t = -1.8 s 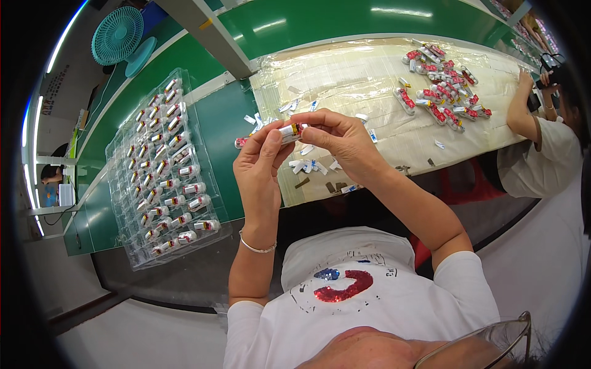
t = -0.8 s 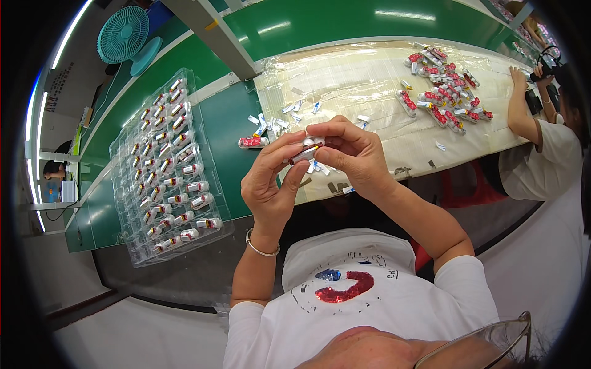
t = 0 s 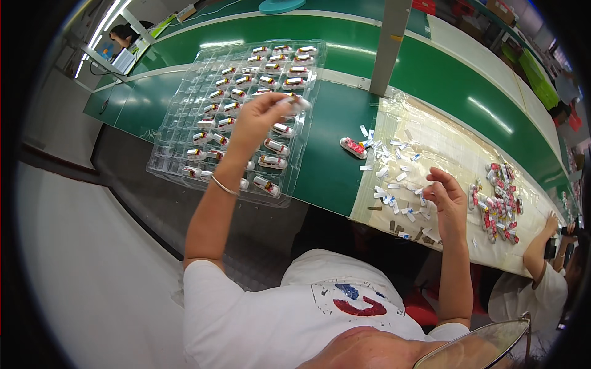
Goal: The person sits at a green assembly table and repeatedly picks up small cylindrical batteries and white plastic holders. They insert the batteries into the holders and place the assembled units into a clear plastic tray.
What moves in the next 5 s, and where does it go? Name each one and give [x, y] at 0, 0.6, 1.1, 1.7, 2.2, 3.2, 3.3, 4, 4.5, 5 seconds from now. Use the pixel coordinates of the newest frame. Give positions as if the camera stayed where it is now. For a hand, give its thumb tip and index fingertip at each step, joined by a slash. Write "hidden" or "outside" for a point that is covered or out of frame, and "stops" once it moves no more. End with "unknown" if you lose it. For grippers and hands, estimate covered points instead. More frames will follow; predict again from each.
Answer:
white holder with red board and silver battery: [294, 103] [219, 64] hidden hidden hidden hidden hidden hidden hidden hidden
white holder with red board and silver battery: [473, 196] [473, 196] [473, 196] [473, 196] [422, 186] [406, 192] [407, 192] [409, 192] [402, 184] [413, 185]
left hand: [284, 105]/[289, 100] [220, 64]/[219, 61] [218, 67]/[221, 62] [364, 107]/[368, 105] [427, 176]/[426, 171] [408, 178]/[406, 178] [409, 178]/[408, 178] [410, 176]/[410, 177] [407, 169]/[408, 170] [413, 173]/[421, 170]
right hand: [436, 183]/[432, 170] [484, 197]/[483, 188] [491, 193]/[488, 187] [471, 200]/[480, 197] [422, 202]/[432, 192] [420, 193]/[427, 194] [421, 192]/[428, 194] [426, 191]/[434, 193] [454, 181]/[449, 180] [441, 184]/[434, 168]

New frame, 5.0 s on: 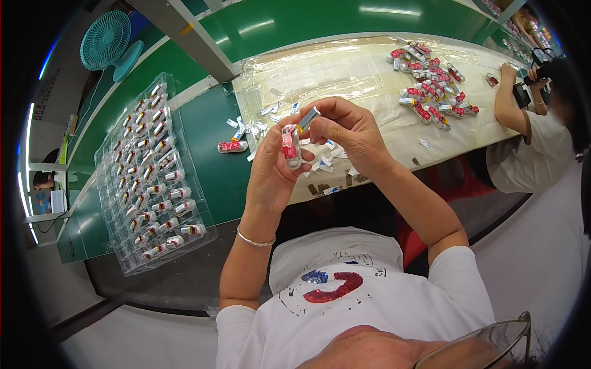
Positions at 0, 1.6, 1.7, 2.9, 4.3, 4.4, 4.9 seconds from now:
white holder with red board and silver battery: [291, 146] [289, 154] [290, 154] [303, 145] [226, 163] [199, 161] [107, 148]
left hand: [284, 135]/[296, 122] [299, 160]/[292, 144] [299, 160]/[292, 143] [290, 160]/[286, 143] [247, 161]/[245, 143] [219, 156]/[217, 139] [111, 150]/[107, 145]
right hand: [316, 124]/[304, 111] [321, 157]/[300, 140] [321, 156]/[300, 139] [306, 155]/[297, 130] [268, 154]/[260, 135] [266, 152]/[258, 133] [292, 131]/[287, 129]

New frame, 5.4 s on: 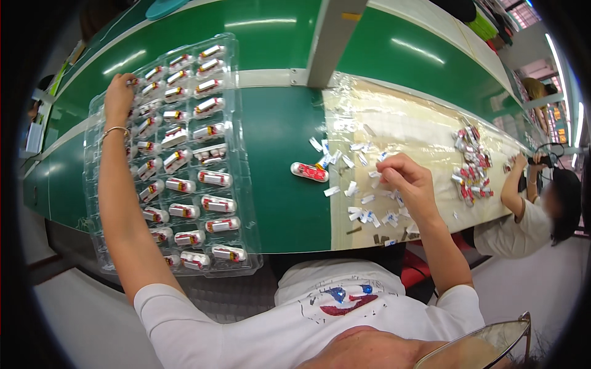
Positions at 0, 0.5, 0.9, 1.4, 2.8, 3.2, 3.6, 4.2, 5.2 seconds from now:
white holder with red board and silver battery: [309, 173] [312, 170] [337, 189] [372, 211] [391, 228] [388, 216] [391, 212] [386, 216] [392, 226]
left hand: [125, 87]/[130, 76] [226, 113]/[228, 94] [349, 177]/[342, 170] [374, 192]/[370, 193] [382, 206]/[382, 193] [374, 204]/[371, 181] [381, 213]/[380, 186] [380, 219]/[376, 190] [388, 231]/[388, 203]
right hand: [386, 171]/[379, 167] [332, 166]/[322, 156] [363, 183]/[362, 173] [392, 200]/[394, 197] [408, 209]/[399, 193] [411, 215]/[406, 195] [413, 220]/[409, 199] [395, 225]/[404, 213] [400, 230]/[407, 225]

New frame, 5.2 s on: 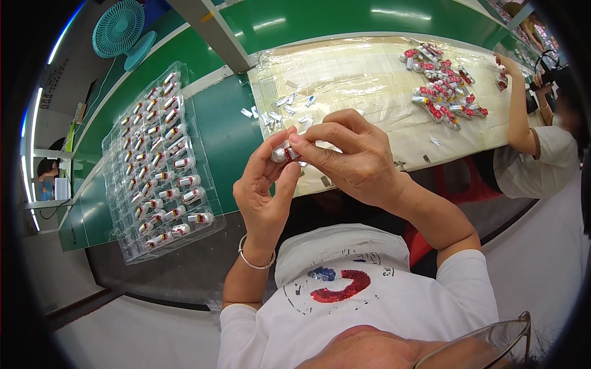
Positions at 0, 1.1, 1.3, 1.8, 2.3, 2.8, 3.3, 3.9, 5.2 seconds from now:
white holder with red board and silver battery: [287, 151] [299, 149] [300, 145] [291, 137] [292, 126] [294, 129] [279, 136] [147, 130] hidden
left hand: [293, 159]/[282, 132] [296, 162]/[283, 145] [298, 159]/[284, 142] [285, 144]/[277, 127] [266, 119]/[281, 115] [275, 125]/[280, 118] [282, 133]/[280, 123] [148, 135]/[144, 128] [104, 138]/[101, 125]
right hand: [312, 156]/[294, 143] [313, 161]/[310, 128] [313, 155]/[309, 125] [303, 140]/[299, 128] [310, 118]/[299, 116] [305, 121]/[296, 119] [296, 133]/[292, 124] [270, 131]/[265, 120] [468, 91]/[472, 81]

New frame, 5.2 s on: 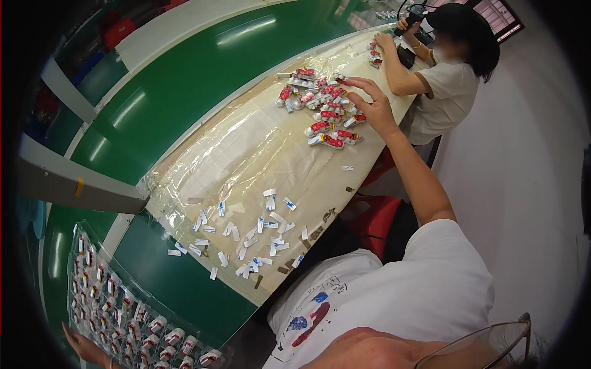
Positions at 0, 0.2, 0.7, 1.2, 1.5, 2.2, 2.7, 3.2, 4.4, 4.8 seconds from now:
white holder with red board and silver battery: hidden hidden hidden hidden hidden [274, 147] [262, 259] [262, 284] [258, 280] [257, 282]
large bunch of red and white battery holders: [332, 120] [327, 119] [248, 171] [189, 233] [174, 241] stops
small bunch of red and white battery holders: [300, 88] [300, 88] [300, 88] [293, 87] [258, 136] [233, 173] stops
right hand: [349, 96]/[348, 83] [344, 106]/[342, 87] [269, 170]/[258, 149] [303, 77]/[296, 58] [259, 132]/[245, 117] [281, 155]/[275, 147] [281, 244]/[268, 239] [269, 262]/[259, 263] [265, 259]/[266, 256] [254, 248]/[254, 248]

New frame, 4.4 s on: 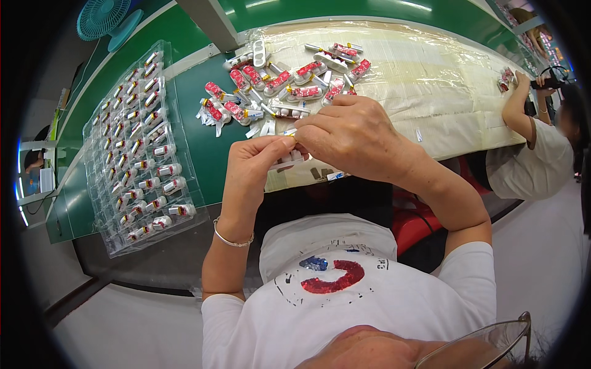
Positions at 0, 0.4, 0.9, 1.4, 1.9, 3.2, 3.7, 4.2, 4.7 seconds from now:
white holder with red board and silver battery: [290, 158] [287, 158] [298, 160] [281, 142] [282, 148] [280, 150] [274, 149] [279, 150] [284, 151]
left hand: [288, 141]/[298, 143] [286, 140]/[298, 140] [293, 145]/[308, 142] [291, 151]/[281, 124] [291, 154]/[286, 133] [292, 157]/[279, 134] [287, 157]/[274, 136] [285, 160]/[276, 137] [281, 165]/[267, 137]
right hand: [312, 143]/[317, 138] [311, 123]/[311, 122] [318, 140]/[305, 122] [317, 138]/[309, 121] [309, 156]/[294, 133] [293, 160]/[279, 119] [297, 157]/[286, 138] [301, 158]/[288, 140] [300, 165]/[294, 118]

